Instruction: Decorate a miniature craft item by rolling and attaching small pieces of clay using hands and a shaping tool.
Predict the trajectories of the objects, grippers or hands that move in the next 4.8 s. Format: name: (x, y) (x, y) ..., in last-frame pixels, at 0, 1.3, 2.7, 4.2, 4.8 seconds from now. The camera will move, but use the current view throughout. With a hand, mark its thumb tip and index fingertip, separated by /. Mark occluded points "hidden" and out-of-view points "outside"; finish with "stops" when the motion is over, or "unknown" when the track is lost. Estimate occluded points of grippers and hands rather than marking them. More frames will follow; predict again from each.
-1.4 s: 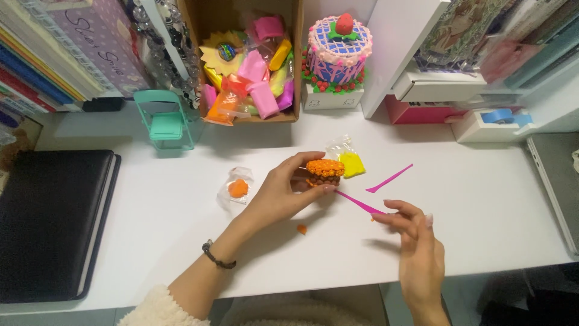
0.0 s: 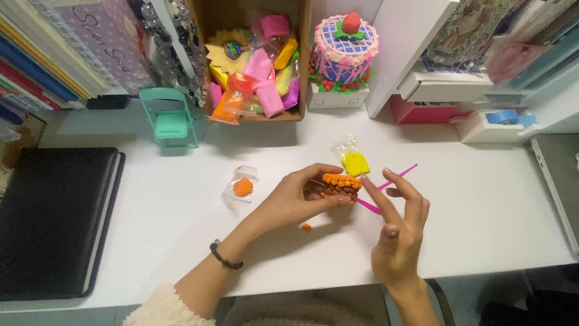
miniature orange and brown clay cake: (340, 186) (322, 173) stops
small orange clay piece: (307, 227) (306, 233) hidden hidden (333, 241)
left hand: (346, 200)/(344, 174) (331, 186)/(326, 152) (354, 221)/(361, 217) (336, 240)/(338, 230) (319, 197)/(328, 153)
right hand: (394, 231)/(366, 182) (305, 236)/(310, 228) (355, 223)/(361, 215) (362, 243)/(349, 219) (396, 238)/(360, 216)

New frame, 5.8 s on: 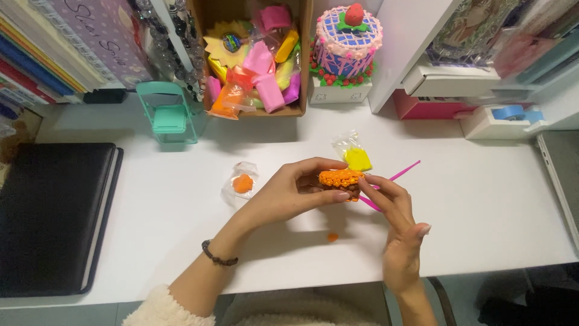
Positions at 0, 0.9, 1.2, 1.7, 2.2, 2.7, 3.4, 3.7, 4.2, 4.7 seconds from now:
miniature orange and brown clay cake: (341, 183) (342, 184) (334, 173) (319, 164) (319, 164) (319, 164) (319, 164) (320, 162) (330, 166) (330, 167)
small orange clay piece: (332, 237) (332, 237) (332, 237) (334, 240) hidden hidden (318, 213) stops
left hand: (343, 198)/(350, 169) (344, 197)/(351, 173) (338, 191)/(340, 157) (322, 193)/(325, 139) (365, 223)/(363, 227) (351, 223)/(356, 221) (323, 192)/(321, 136) (324, 180)/(313, 130) (332, 194)/(329, 138) (334, 189)/(330, 141)
right hand: (428, 229)/(361, 183) (375, 244)/(362, 186) (376, 222)/(373, 200) (340, 244)/(338, 239) (365, 222)/(368, 216) (376, 222)/(377, 214) (355, 246)/(348, 213) (364, 253)/(351, 220) (363, 254)/(351, 218) (369, 253)/(354, 220)

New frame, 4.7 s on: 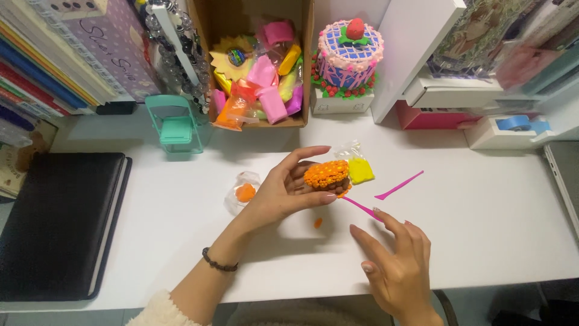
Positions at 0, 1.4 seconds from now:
left hand: (332, 199)/(329, 151) (320, 178)/(327, 147)
right hand: (367, 264)/(354, 230) (438, 254)/(370, 229)

